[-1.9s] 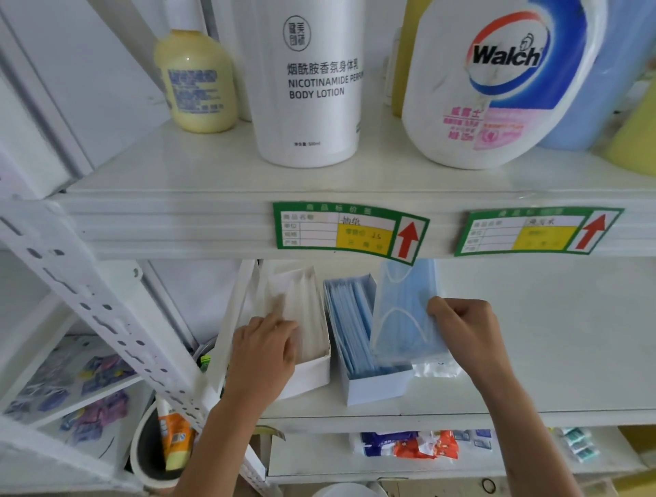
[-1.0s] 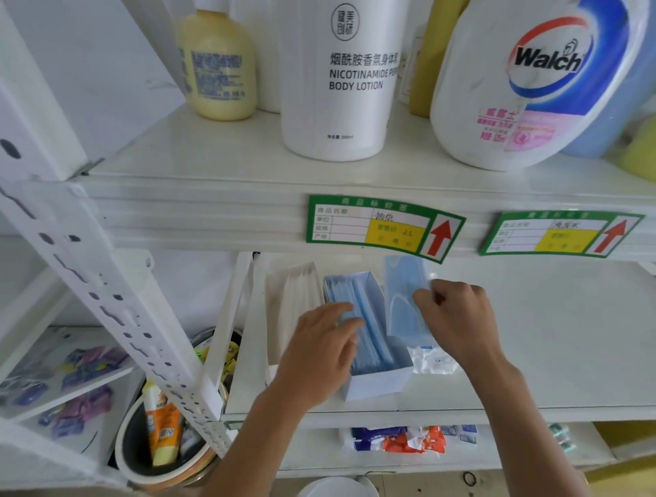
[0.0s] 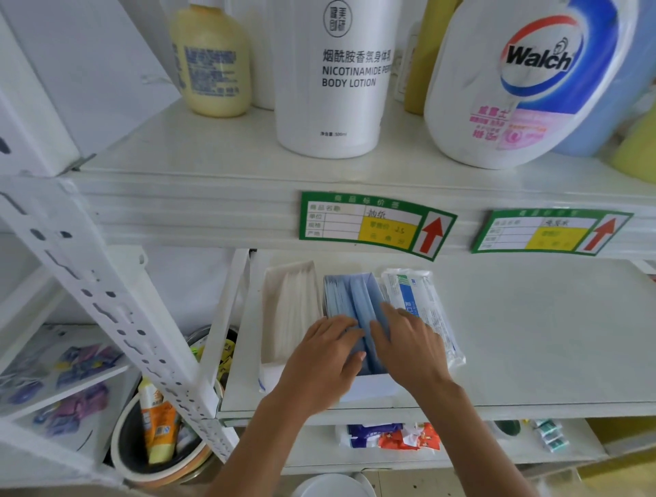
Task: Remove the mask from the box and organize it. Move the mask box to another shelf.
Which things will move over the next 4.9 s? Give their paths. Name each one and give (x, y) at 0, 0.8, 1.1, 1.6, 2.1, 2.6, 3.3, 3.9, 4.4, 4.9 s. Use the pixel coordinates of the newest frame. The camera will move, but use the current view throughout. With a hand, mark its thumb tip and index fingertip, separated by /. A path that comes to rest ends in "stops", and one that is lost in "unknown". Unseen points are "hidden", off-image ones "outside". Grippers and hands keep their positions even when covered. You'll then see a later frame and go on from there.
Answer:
white and blue plastic mask pack: (423, 316) (423, 316) (423, 316) (417, 317) (419, 322) (535, 336) outside hidden hidden outside
white and blue plastic mask pack: hidden hidden hidden hidden hidden (477, 320) (558, 424) outside outside outside
left hand: (361, 350)/(360, 330) (276, 333)/(263, 306) (275, 339)/(275, 316) (273, 328)/(270, 305) (276, 326)/(277, 305) (479, 352)/(462, 313) (553, 461)/(543, 442) outside outside outside
right hand: (377, 318)/(382, 321) (383, 331)/(384, 316) (379, 322)/(377, 312) (426, 328)/(450, 318) (412, 346)/(426, 342) (509, 368)/(501, 362) outside outside outside outside

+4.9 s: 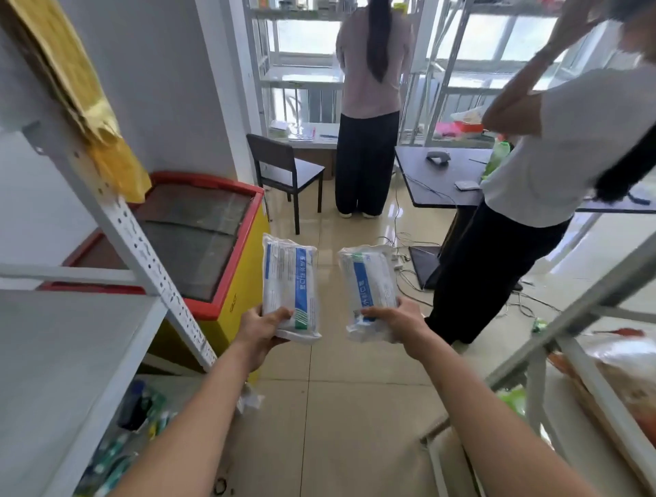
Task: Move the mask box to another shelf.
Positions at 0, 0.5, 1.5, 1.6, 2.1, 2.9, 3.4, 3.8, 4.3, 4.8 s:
white and blue plastic mask pack: (369, 291) (361, 208) (335, 128) (333, 121) (318, 100) (320, 78) (309, 68) (304, 61) (295, 55) (300, 55)
white and blue plastic mask pack: (290, 287) (308, 205) (298, 128) (298, 121) (288, 101) (293, 83) (288, 74) (286, 68) (283, 65) (291, 62)
left hand: (294, 309)/(286, 300) (313, 223)/(306, 218) (302, 137)/(297, 139) (302, 131)/(298, 132) (291, 108)/(287, 109) (295, 87)/(291, 91) (290, 77)/(287, 83) (288, 71)/(285, 76) (288, 69)/(285, 74) (295, 66)/(294, 72)
right hand: (359, 312)/(373, 301) (354, 225)/(365, 222) (330, 139)/(339, 142) (329, 132)/(338, 134) (315, 111)/(322, 110) (317, 86)/(322, 88) (307, 75)/(312, 80) (302, 68)/(306, 72) (294, 63)/(297, 67) (299, 63)/(303, 66)

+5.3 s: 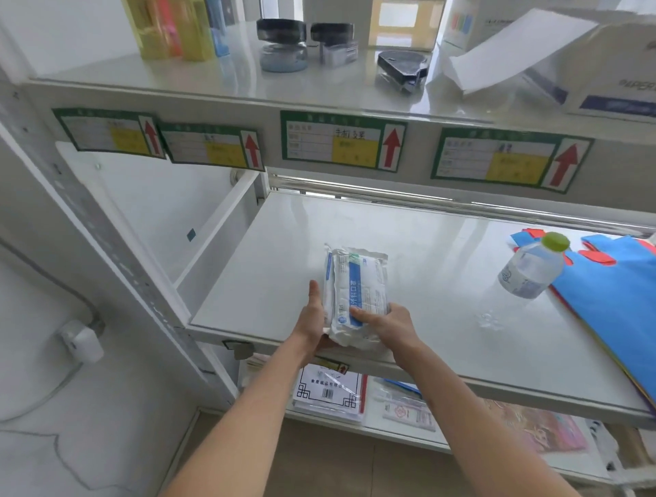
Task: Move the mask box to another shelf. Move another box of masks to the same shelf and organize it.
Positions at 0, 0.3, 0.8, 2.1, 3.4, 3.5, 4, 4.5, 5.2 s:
left hand: (316, 278)/(351, 295) (326, 278)/(347, 293) (332, 296)/(336, 300) unknown
right hand: (347, 314)/(363, 312) (353, 299)/(371, 300) (387, 306)/(398, 293) unknown

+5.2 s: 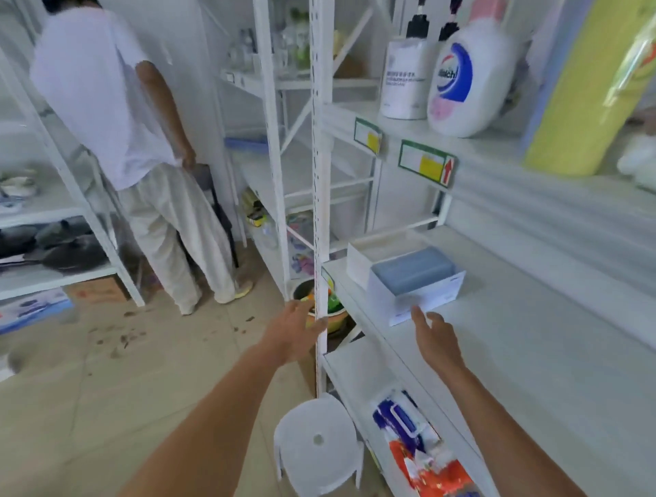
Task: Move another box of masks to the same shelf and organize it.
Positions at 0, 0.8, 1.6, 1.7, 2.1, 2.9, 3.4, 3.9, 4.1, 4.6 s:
open box of white masks: (381, 254) (384, 254) (416, 287) (428, 310) outside hidden hidden hidden hidden hidden
open box of blue masks: (416, 283) (409, 285) (436, 341) (443, 374) outside hidden hidden hidden hidden hidden
left hand: (326, 317)/(312, 299) (374, 243)/(372, 250) (397, 270)/(414, 280) (407, 288)/(427, 302) (463, 454)/(475, 469) unknown
right hand: (414, 304)/(427, 313) (416, 277)/(419, 290) (427, 334)/(450, 353) (433, 371)/(462, 393) outside unknown

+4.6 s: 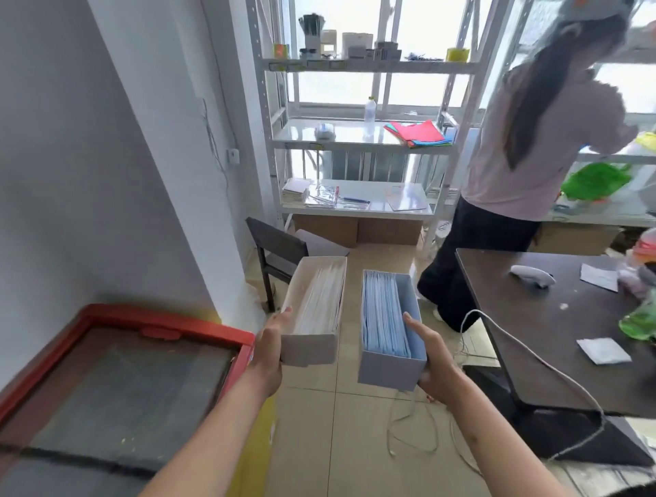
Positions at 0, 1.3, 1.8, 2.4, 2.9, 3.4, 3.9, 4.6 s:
open box of white masks: (314, 308) (330, 161) (334, 143) (338, 131) (319, 125) (295, 117) stops
open box of blue masks: (392, 328) (368, 167) (369, 147) (368, 129) (352, 122) (313, 116) stops
left hand: (292, 308)/(304, 308) (320, 156)/(325, 165) (326, 139)/(329, 147) (333, 128)/(334, 136) (313, 123)/(313, 130) (288, 113)/(288, 119) (285, 113)/(285, 123) (288, 113)/(285, 114)
right hand: (400, 316)/(390, 320) (370, 160)/(371, 172) (372, 141)/(370, 152) (371, 125)/(368, 134) (355, 119)/(350, 126) (316, 112)/(316, 121) (311, 113)/(311, 120) (311, 113)/(316, 110)

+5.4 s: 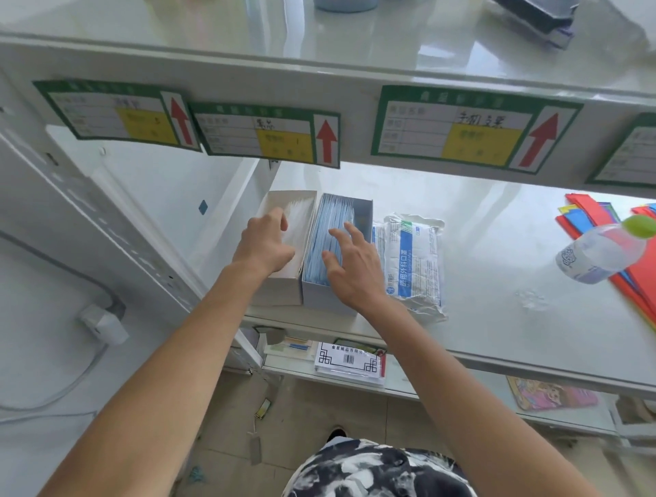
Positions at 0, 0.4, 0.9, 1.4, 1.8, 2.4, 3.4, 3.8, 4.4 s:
left hand: (284, 252)/(284, 232) (285, 245)/(288, 226) (282, 253)/(275, 230) (294, 242)/(300, 222) (298, 238)/(306, 227) (314, 255)/(313, 247) (327, 257)/(337, 242) (338, 257)/(341, 240) (330, 263)/(339, 243)
right hand: (327, 250)/(332, 229) (323, 246)/(330, 224) (296, 256)/(296, 236) (391, 242)/(394, 226) (321, 247)/(334, 232) (336, 244)/(339, 221) (353, 252)/(359, 236) (353, 258)/(348, 237) (403, 274)/(433, 262)

